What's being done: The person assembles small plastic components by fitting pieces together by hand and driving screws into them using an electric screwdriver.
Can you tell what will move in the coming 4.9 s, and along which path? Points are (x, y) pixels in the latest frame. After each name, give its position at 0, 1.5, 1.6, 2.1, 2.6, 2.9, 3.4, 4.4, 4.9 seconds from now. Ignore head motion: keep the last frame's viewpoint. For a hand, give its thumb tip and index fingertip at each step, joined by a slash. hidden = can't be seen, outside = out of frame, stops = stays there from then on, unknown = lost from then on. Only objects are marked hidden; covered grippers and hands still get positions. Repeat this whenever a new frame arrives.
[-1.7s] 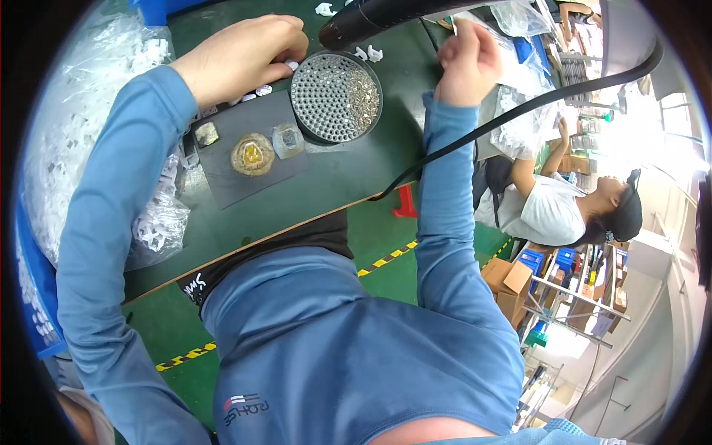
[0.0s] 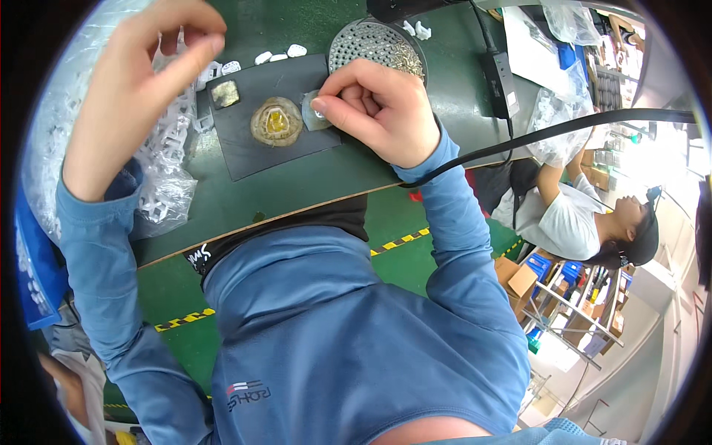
black electric screwdriver: (409, 7) hidden hidden hidden hidden (412, 44) (441, 51) (537, 92) (527, 92)
white plastic bracket: hidden (348, 94) (338, 104) (328, 107) (328, 107) (328, 107) (328, 107) (337, 104) (337, 104)
left hand: (207, 38)/(204, 33) (284, 38)/(290, 49) (276, 37)/(282, 49) (283, 37)/(286, 45) (288, 52)/(290, 58) (270, 65)/(275, 68) (288, 83)/(290, 68) (322, 117)/(335, 85) (326, 111)/(331, 85)
right hand: (328, 107)/(333, 100) (344, 114)/(339, 77) (339, 122)/(331, 87) (361, 118)/(378, 56) unknown

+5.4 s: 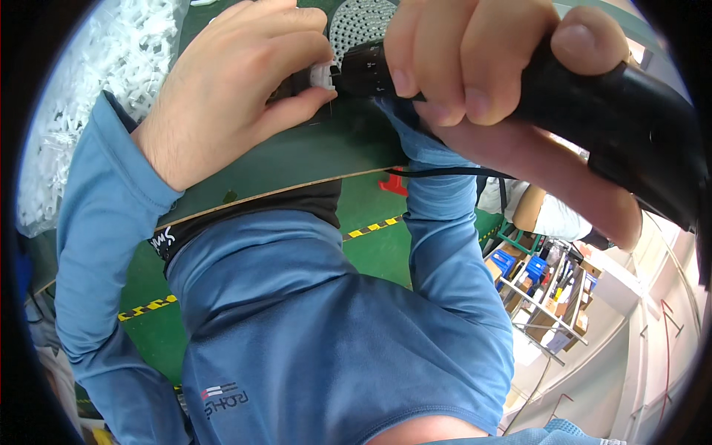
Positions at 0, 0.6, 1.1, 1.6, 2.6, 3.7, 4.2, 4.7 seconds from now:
black electric screwdriver: (545, 95) (532, 14) (552, 32) (572, 55) (539, 77) (530, 106) (580, 82) (573, 48)
white plastic bracket: (323, 76) (316, 79) (316, 76) (319, 76) (322, 75) (323, 77) (330, 62) hidden
left hand: (296, 93)/(321, 57) (300, 96)/(311, 59) (299, 95)/(310, 57) (299, 93)/(312, 55) (311, 93)/(299, 65) (310, 95)/(318, 69) (330, 62)/(322, 33) unknown

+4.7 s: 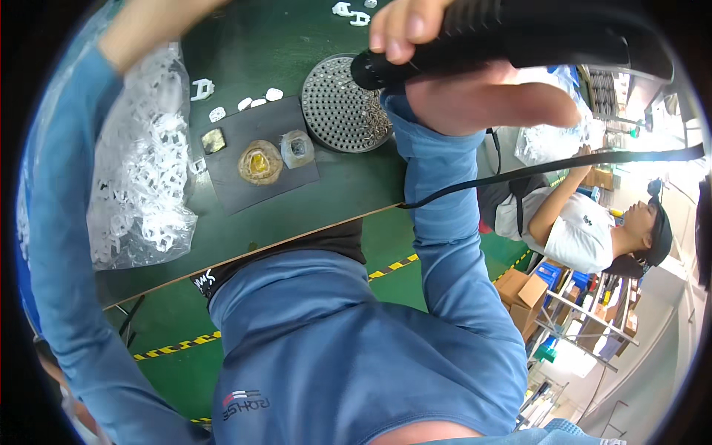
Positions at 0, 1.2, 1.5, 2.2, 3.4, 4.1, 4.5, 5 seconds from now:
black electric screwdriver: (517, 37) (402, 26) (402, 26) (402, 26) hidden hidden hidden hidden
small white oval plastic insert: (274, 95) (303, 170) (292, 148) (274, 167) (265, 179) hidden hidden hidden
white plastic bracket: (201, 89) (201, 89) (190, 96) (214, 81) (284, 158) (296, 141) stops
right hand: (563, 145)/outside (297, 181)/(285, 155) (294, 165)/(283, 132) (272, 167)/(285, 154) (277, 183)/(265, 148) (299, 162)/(286, 134) (325, 145)/(329, 89) unknown

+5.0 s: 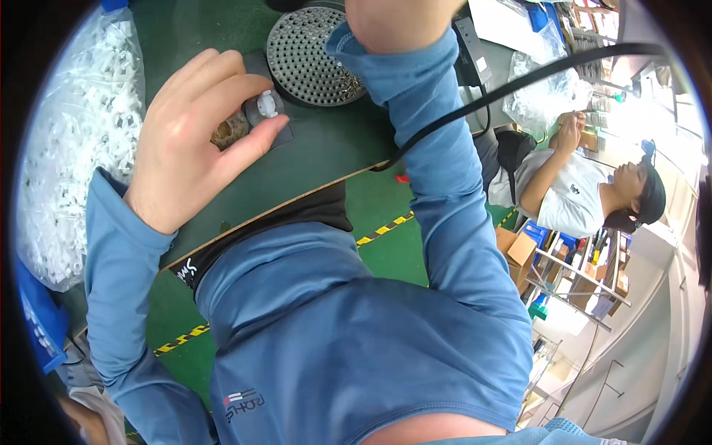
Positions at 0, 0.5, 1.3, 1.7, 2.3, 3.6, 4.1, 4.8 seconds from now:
black electric screwdriver: hidden hidden hidden (487, 41) (464, 41) (466, 43) (474, 44) outside
left hand: (262, 123)/(262, 81) (266, 111)/(269, 77) (258, 121)/(258, 86) (254, 127)/(251, 88) (257, 121)/(256, 83) (258, 123)/(264, 87) (258, 131)/(259, 98) (261, 129)/(253, 95)

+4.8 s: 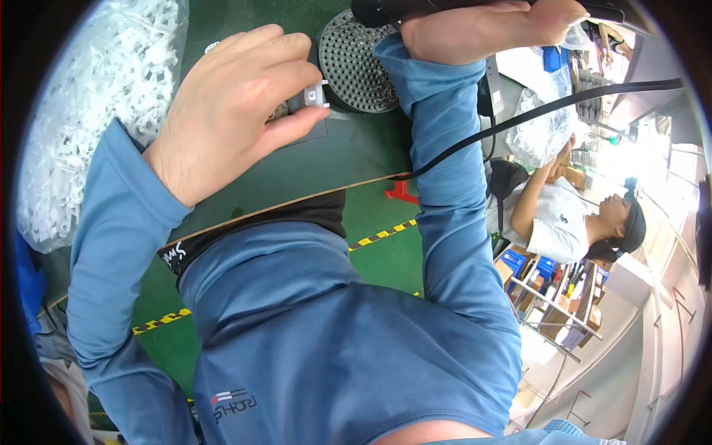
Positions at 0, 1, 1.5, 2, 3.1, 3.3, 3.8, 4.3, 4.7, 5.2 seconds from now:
black electric screwdriver: (467, 6) (539, 78) (513, 67) (522, 81) (555, 46) (551, 47) outside stops
white plastic bracket: hidden hidden hidden hidden outside outside outside outside (273, 32) (270, 81)
small white oval plastic insert: hidden hidden hidden hidden outside outside outside (404, 40) (401, 110) (341, 93)
left hand: (301, 112)/(306, 77) (299, 115)/(295, 87) (306, 118)/(290, 94) (301, 116)/(310, 87) unknown

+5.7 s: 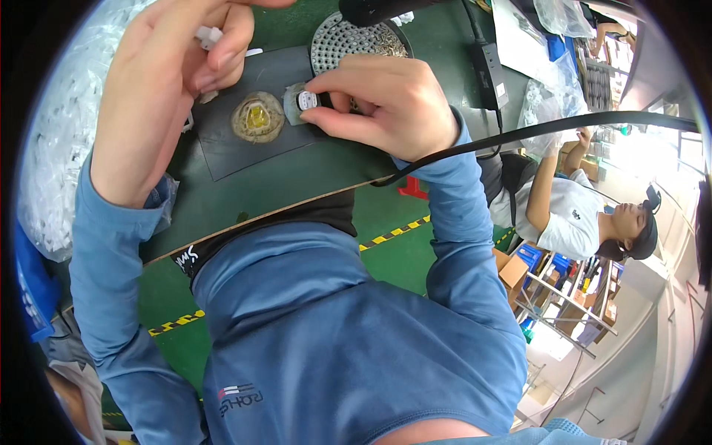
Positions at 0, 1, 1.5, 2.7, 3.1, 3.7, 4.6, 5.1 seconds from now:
black electric screwdriver: (384, 7) hidden hidden hidden hidden (384, 12) (465, 57) (509, 93)
white plastic bracket: (208, 37) (260, 47) (331, 37) (320, 96) (320, 96) (308, 98) (308, 101) (305, 107)
left hand: outside/(290, 2) outside/(314, 9) (305, 23)/(328, 47) (291, 45)/(291, 42) (297, 121)/(308, 68) (292, 117)/(301, 76) (292, 117)/(303, 78) (285, 123)/(297, 86)
right hand: (314, 116)/(313, 93) (273, 44)/(270, 17) (323, 54)/(326, 1) (432, 17)/outside unknown

